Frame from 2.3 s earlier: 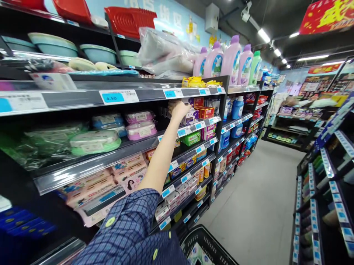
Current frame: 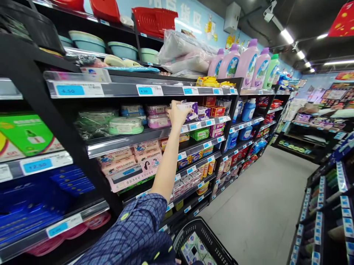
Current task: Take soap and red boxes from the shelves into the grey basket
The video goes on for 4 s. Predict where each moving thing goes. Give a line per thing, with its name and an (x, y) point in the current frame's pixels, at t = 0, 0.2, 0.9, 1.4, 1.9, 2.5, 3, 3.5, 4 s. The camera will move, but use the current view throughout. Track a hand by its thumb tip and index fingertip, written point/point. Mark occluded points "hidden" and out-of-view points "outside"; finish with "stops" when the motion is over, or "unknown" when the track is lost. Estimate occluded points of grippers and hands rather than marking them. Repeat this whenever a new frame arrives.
purple and white Lux soap box: (184, 108) (186, 115) (188, 219) outside outside outside (155, 235) (166, 192) (166, 195)
purple and white Lux soap box: (190, 111) (193, 124) (196, 225) outside outside outside outside outside outside
left hand: (189, 112)/(180, 104) (197, 133)/(186, 120) unknown

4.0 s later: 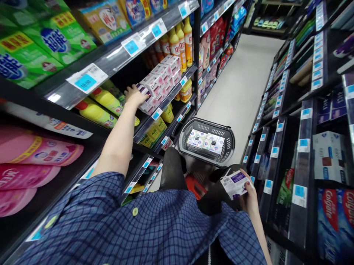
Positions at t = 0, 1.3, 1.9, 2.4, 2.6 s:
purple and white Lux soap box: (143, 92) (147, 95) (147, 94) (149, 98) (149, 98)
purple and white Lux soap box: (236, 184) (224, 172) (231, 173) (218, 165) (203, 167)
left hand: (151, 96)/(134, 87) (154, 100)/(140, 82) (155, 97)/(140, 84) (193, 147)/(196, 139) (201, 170)/(203, 162)
right hand: (246, 181)/(240, 170) (226, 165)/(228, 160) (226, 166)/(238, 160) (218, 162)/(223, 156) (208, 164)/(209, 155)

